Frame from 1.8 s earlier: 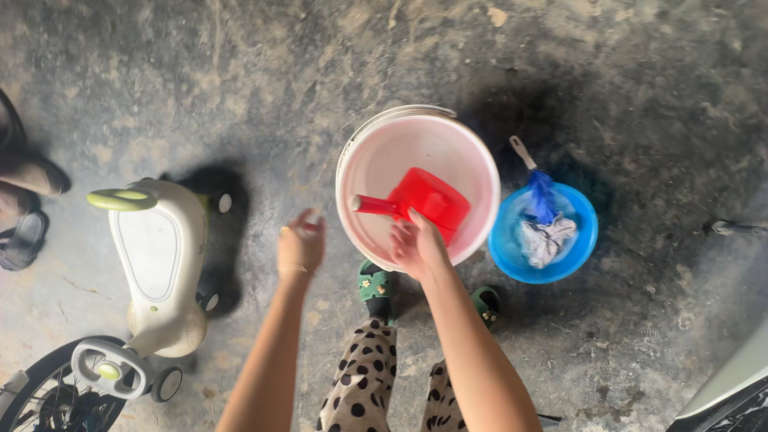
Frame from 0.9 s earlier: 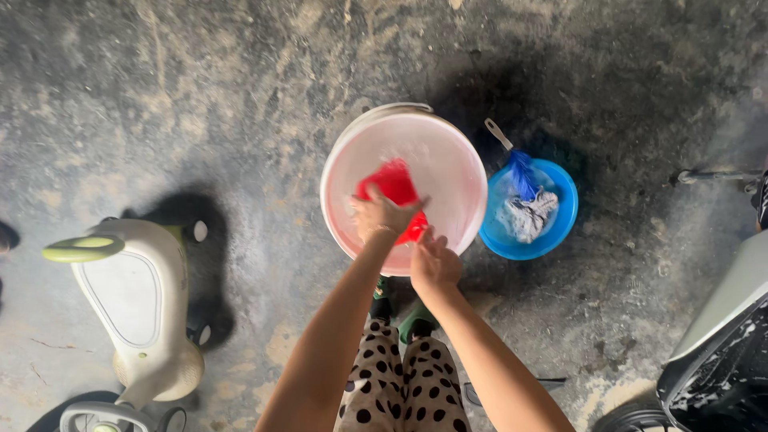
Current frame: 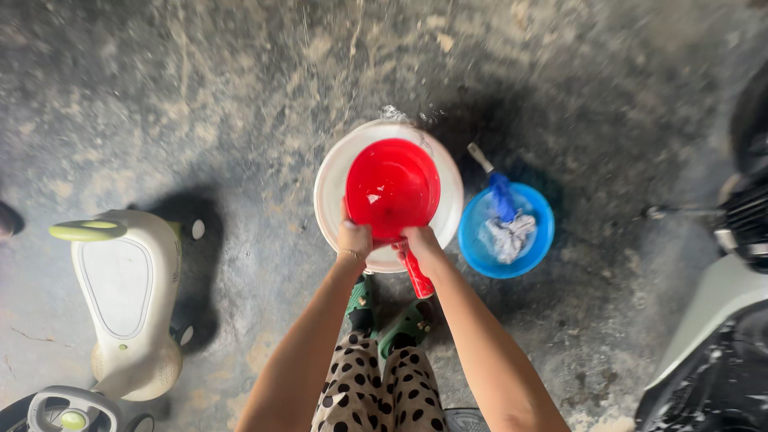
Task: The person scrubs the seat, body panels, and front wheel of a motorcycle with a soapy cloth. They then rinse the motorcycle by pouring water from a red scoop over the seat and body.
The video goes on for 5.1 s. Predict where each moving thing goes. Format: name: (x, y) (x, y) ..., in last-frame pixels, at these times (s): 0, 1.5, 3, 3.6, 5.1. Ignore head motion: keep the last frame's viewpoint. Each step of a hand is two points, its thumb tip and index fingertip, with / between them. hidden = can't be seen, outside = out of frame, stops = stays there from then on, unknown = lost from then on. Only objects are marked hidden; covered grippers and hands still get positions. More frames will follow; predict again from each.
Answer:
red plastic water scoop: (394, 194) hidden hidden hidden outside
right hand: (402, 230)/(396, 235) outside outside outside outside

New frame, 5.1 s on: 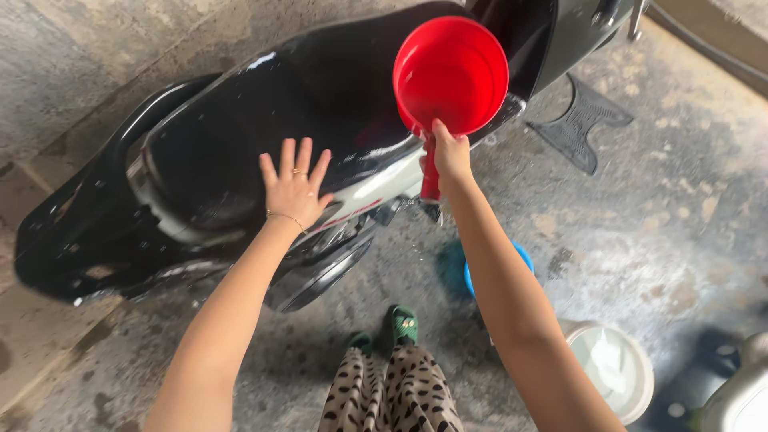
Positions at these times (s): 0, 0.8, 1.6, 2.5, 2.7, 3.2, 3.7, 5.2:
red plastic water scoop: (450, 82) (521, 299) (628, 368) (654, 387) (712, 396) outside outside outside
left hand: (335, 196)/(325, 147) (442, 315)/(443, 294) (574, 384)/(563, 379) (625, 373)/(596, 366) (672, 361)/(654, 363) outside outside outside
right hand: (437, 121)/(428, 133) (517, 316)/(498, 316) (617, 394)/(648, 387) (660, 422)/(654, 423) outside/(729, 427) outside outside outside

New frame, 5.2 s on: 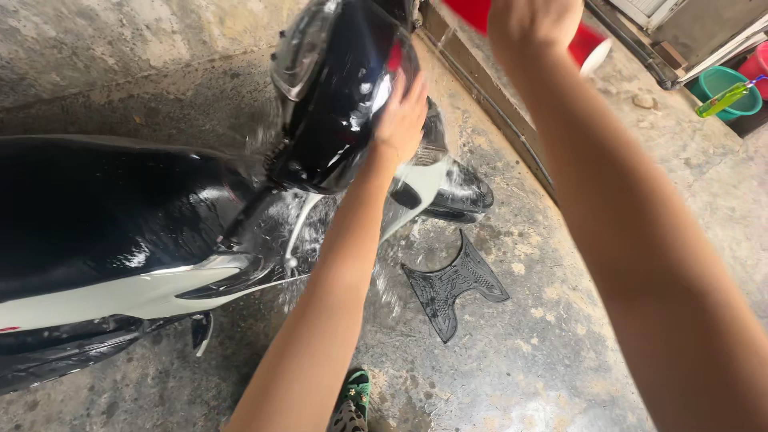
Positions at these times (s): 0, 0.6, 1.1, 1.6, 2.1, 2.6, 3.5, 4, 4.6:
red plastic water scoop: (480, 12) (565, 214) (471, 349) outside outside outside outside (489, 365) (504, 140)
left hand: (420, 125)/(423, 95) (367, 303)/(346, 291) (341, 431)/(329, 431) outside outside outside outside (459, 386)/(447, 371) (459, 182)/(456, 177)
right hand: (519, 21)/outside (573, 225)/(581, 211) (483, 358)/(479, 370) outside outside outside outside (519, 407)/(522, 380) (507, 175)/(536, 131)

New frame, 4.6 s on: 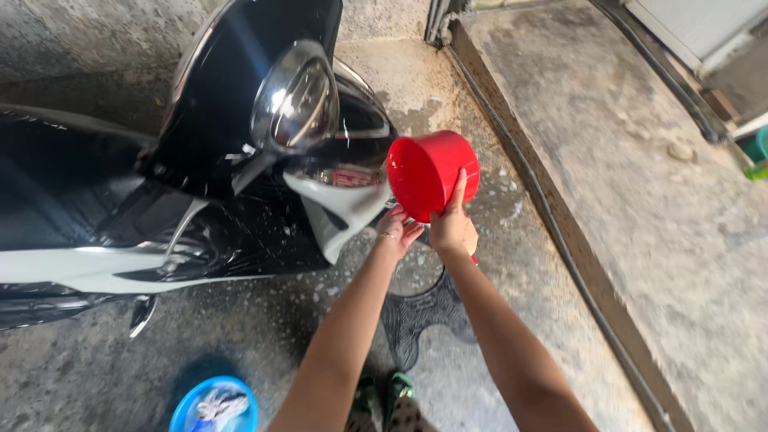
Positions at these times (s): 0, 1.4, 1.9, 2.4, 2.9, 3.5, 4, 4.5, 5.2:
red plastic water scoop: (433, 175) (426, 279) (379, 392) outside outside outside outside outside outside
left hand: (405, 211)/(407, 206) (384, 287)/(378, 284) (321, 431)/(330, 402) outside outside outside outside outside outside
right hand: (434, 215)/(468, 171) (441, 316)/(434, 321) outside/(409, 419) outside outside outside outside outside outside

